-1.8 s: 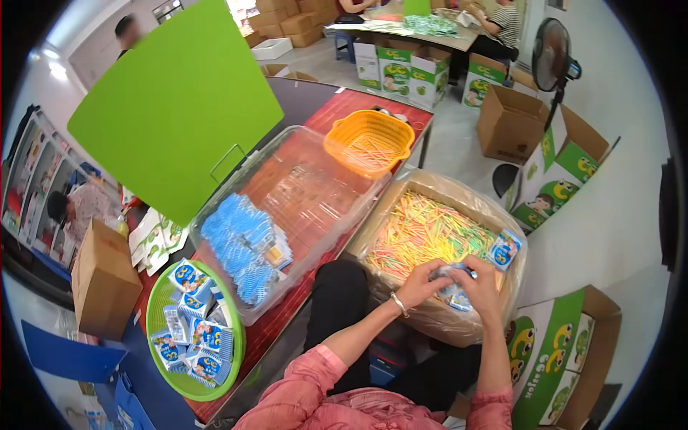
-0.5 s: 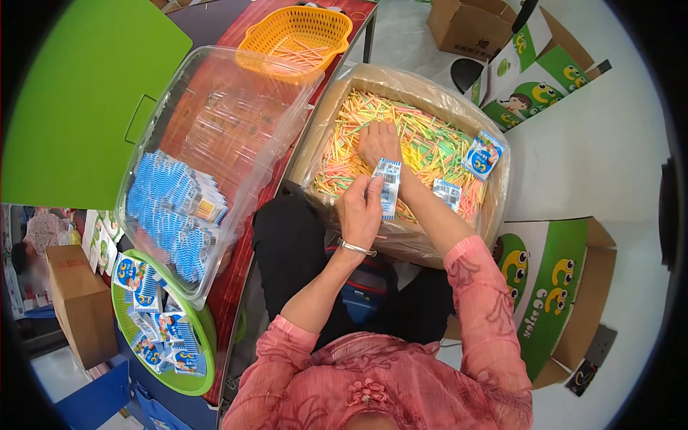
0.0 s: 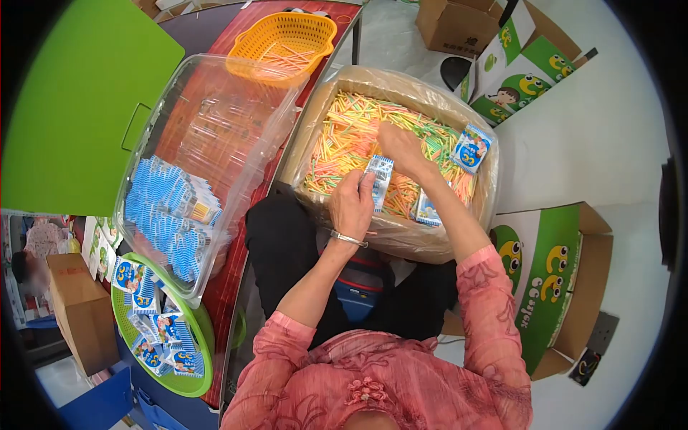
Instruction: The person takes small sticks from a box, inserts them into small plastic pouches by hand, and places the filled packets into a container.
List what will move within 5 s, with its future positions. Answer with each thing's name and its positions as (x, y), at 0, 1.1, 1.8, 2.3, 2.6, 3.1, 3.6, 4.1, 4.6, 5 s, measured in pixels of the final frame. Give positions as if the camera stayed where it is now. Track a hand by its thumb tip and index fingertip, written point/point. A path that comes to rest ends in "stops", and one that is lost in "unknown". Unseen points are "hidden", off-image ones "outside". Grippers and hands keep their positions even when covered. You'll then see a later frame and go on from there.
blue and white plastic pouch: (378, 181) (415, 154) (415, 154) (415, 154) (415, 154) (415, 154) (415, 154) (410, 154) (413, 188) (418, 203)
bunch of thin colored sticks: (382, 129) (374, 178) (349, 175) (350, 171) (369, 158) (412, 195) (452, 199) (456, 198) (469, 179) (458, 185)
left hand: (371, 175)/(363, 185) (385, 174)/(391, 178) (350, 162)/(357, 165) (347, 161)/(354, 160) (370, 166)/(373, 169) (422, 210)/(406, 164) (427, 189)/(424, 163) (411, 155)/(407, 146) (409, 181)/(411, 179) (415, 192)/(418, 185)
right hand: (380, 139)/(387, 140) (380, 210)/(369, 165) (379, 149)/(381, 151) (376, 164)/(379, 167) (372, 159)/(370, 150) (419, 198)/(415, 200) (460, 193)/(458, 190) (455, 197)/(457, 194) (478, 180)/(480, 176) (463, 187)/(467, 180)

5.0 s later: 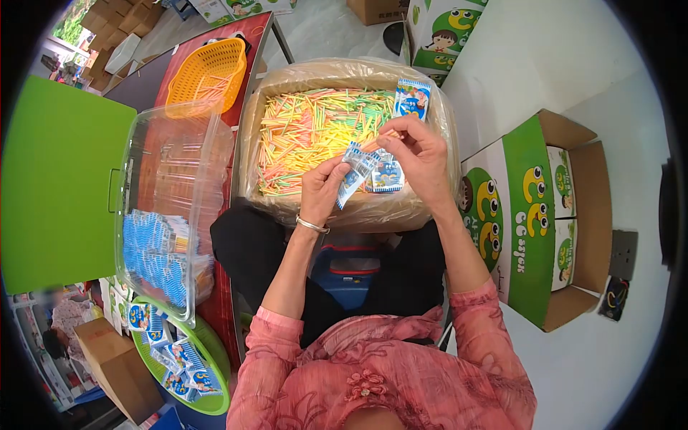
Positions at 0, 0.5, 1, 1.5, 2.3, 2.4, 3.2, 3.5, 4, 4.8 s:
blue and white plastic pouch: (356, 174) (367, 180) (359, 166) (371, 158) (411, 107) stops
blue and white plastic pouch: (388, 173) (388, 173) (388, 173) (388, 173) (388, 173) (387, 164) (380, 148) (354, 150) (349, 168) (245, 157)
blue and white plastic pouch: hidden hidden hidden hidden hidden hidden (387, 172) (386, 166) (357, 158) (357, 158)
bunch of thin colored sticks: (378, 142) (379, 149) (360, 167) (372, 163) (413, 116) stops
left hand: (346, 165)/(350, 157) (358, 171)/(361, 161) (339, 160)/(349, 156) (353, 154)/(355, 150) (384, 164)/(368, 158) (382, 163)/(367, 159) (374, 156)/(371, 157) (349, 148)/(348, 147) (348, 156)/(350, 162) (243, 160)/(257, 161)
right hand: (382, 142)/(384, 134) (375, 153)/(377, 149) (359, 165)/(360, 152) (380, 142)/(380, 139) (412, 136)/(412, 123) (407, 150)/(407, 137) (382, 146)/(392, 148) (386, 148)/(395, 140) (354, 144)/(355, 148) (300, 143)/(299, 140)

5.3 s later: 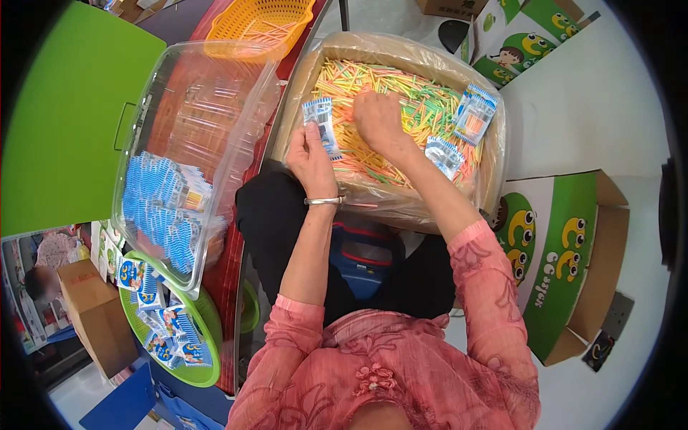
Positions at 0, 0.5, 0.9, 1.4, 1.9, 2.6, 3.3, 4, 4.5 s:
blue and white plastic pouch: (321, 127) (388, 153) (389, 152) (389, 152) (389, 152) (390, 156) (393, 147) (414, 170) (417, 173)
bunch of thin colored sticks: (363, 97) (378, 113) (369, 147) (384, 160) (418, 153) (441, 155) (442, 154) (440, 150) (450, 146)
left hand: (311, 124)/(322, 136) (373, 121)/(375, 125) (365, 124)/(378, 126) (391, 137)/(391, 132) (419, 140)/(413, 136) (382, 148)/(374, 133) (392, 135)/(396, 138) (414, 153)/(416, 148) (413, 155)/(418, 151)
right hand: (362, 110)/(364, 111) (385, 126)/(395, 128) (386, 165)/(384, 131) (384, 178)/(375, 140) (423, 158)/(417, 155) (447, 161)/(448, 155) (450, 153)/(452, 147) (454, 153)/(459, 148) (474, 144)/(472, 139)

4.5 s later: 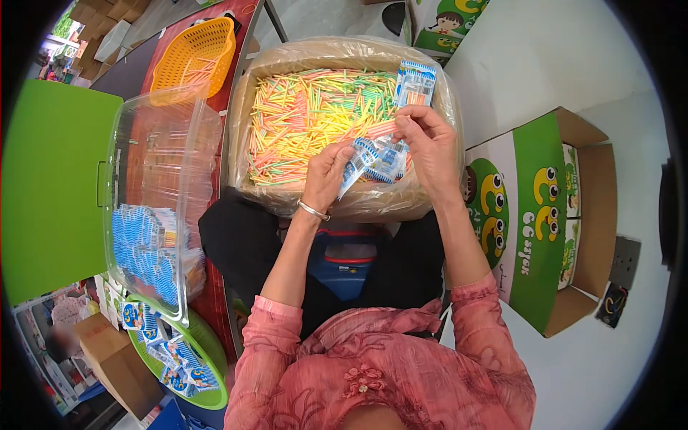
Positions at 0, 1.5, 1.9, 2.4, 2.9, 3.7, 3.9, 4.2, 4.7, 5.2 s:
blue and white plastic pouch: (357, 166) (359, 145) (376, 154) (413, 109) stops
blue and white plastic pouch: (388, 159) (388, 159) (388, 159) (388, 159) (372, 150) (290, 156) (243, 153) (227, 156) (237, 152) (313, 160)
bunch of thin colored sticks: (382, 130) (359, 147) (374, 158) (414, 113) stops
bunch of thin colored sticks: hidden hidden hidden hidden hidden hidden hidden hidden (303, 106) (341, 124)
left hand: (349, 149)/(356, 144) (340, 139)/(347, 132) (357, 143)/(359, 136) (381, 155)/(365, 146) (368, 147)/(366, 143) (297, 147)/(304, 152) (257, 152)/(268, 156) (242, 156)/(256, 156) (247, 154)/(260, 155) (317, 134)/(309, 137)
right hand: (400, 120)/(397, 116) (365, 155)/(365, 140) (380, 135)/(381, 133) (423, 95)/(421, 86) (387, 135)/(390, 129) (317, 122)/(322, 130) (296, 130)/(295, 127) (294, 134)/(295, 133) (300, 125)/(301, 123) (339, 125)/(350, 126)

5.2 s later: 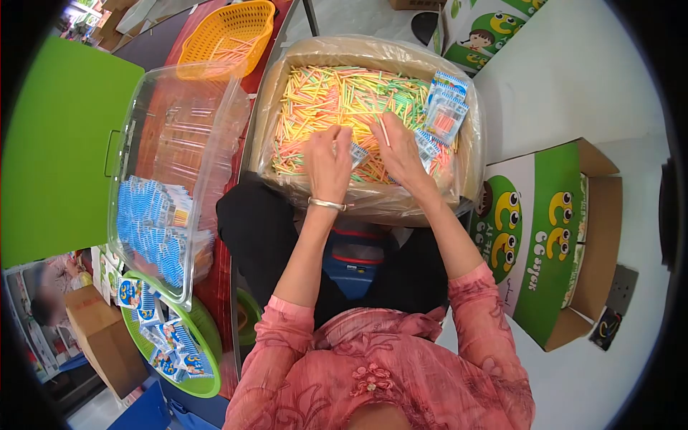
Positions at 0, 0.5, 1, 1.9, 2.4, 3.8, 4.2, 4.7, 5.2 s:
blue and white plastic pouch: (356, 155) hidden hidden (338, 157) (338, 157) (338, 157) (338, 157) (356, 157) (374, 154)
bunch of thin colored sticks: (376, 124) (348, 144) (365, 150) (362, 150) (365, 145) (375, 142) (387, 138) (411, 151) (409, 154)
left hand: (352, 131)/(341, 132) (334, 118)/(349, 125) (354, 126)/(364, 137) (375, 148)/(377, 152) (375, 144)/(382, 146) (383, 144)/(386, 155) (392, 142)/(397, 152) (346, 165)/(329, 144) (365, 142)/(364, 144)
right hand: (374, 124)/(385, 128) (352, 161)/(361, 150) (359, 165)/(370, 125) (365, 177)/(353, 136) (379, 141)/(374, 136) (378, 139)/(378, 135) (396, 135)/(393, 137) (411, 155)/(412, 150) (417, 146)/(418, 143)

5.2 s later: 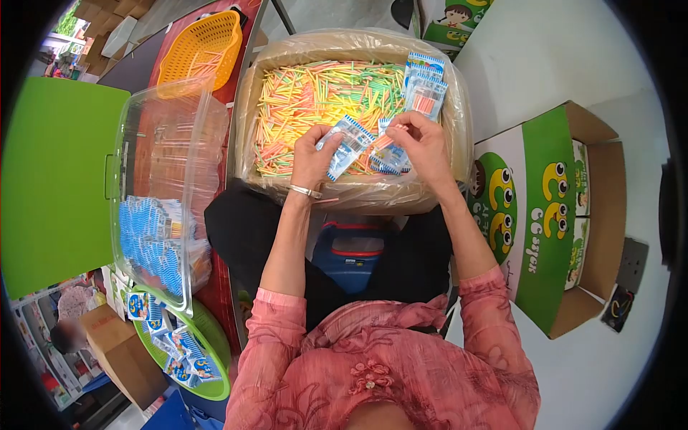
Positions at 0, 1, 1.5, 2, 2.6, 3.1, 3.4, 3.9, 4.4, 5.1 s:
blue and white plastic pouch: (344, 146) (360, 147) (355, 152) (371, 139) (421, 100) stops
blue and white plastic pouch: (389, 153) (389, 153) (389, 153) (389, 153) (389, 153) (372, 139) (349, 144) (330, 155) (190, 146) (194, 144)
bunch of thin colored sticks: (383, 141) (381, 125) (357, 153) (367, 146) (424, 107) stops
left hand: (340, 135)/(340, 137) (349, 138)/(356, 133) (344, 133)/(351, 131) (345, 133)/(349, 129) (394, 145)/(378, 129) (376, 140)/(371, 134) (352, 129)/(355, 137) (343, 139)/(345, 149) (195, 138)/(206, 133) (199, 139)/(210, 132)
right hand: (392, 132)/(393, 129) (379, 131)/(382, 125) (357, 141)/(361, 125) (378, 135)/(380, 127) (435, 102)/(438, 83) (394, 128)/(395, 124) (370, 124)/(377, 128) (348, 127)/(353, 132) (277, 151)/(277, 148) (274, 151)/(274, 149)

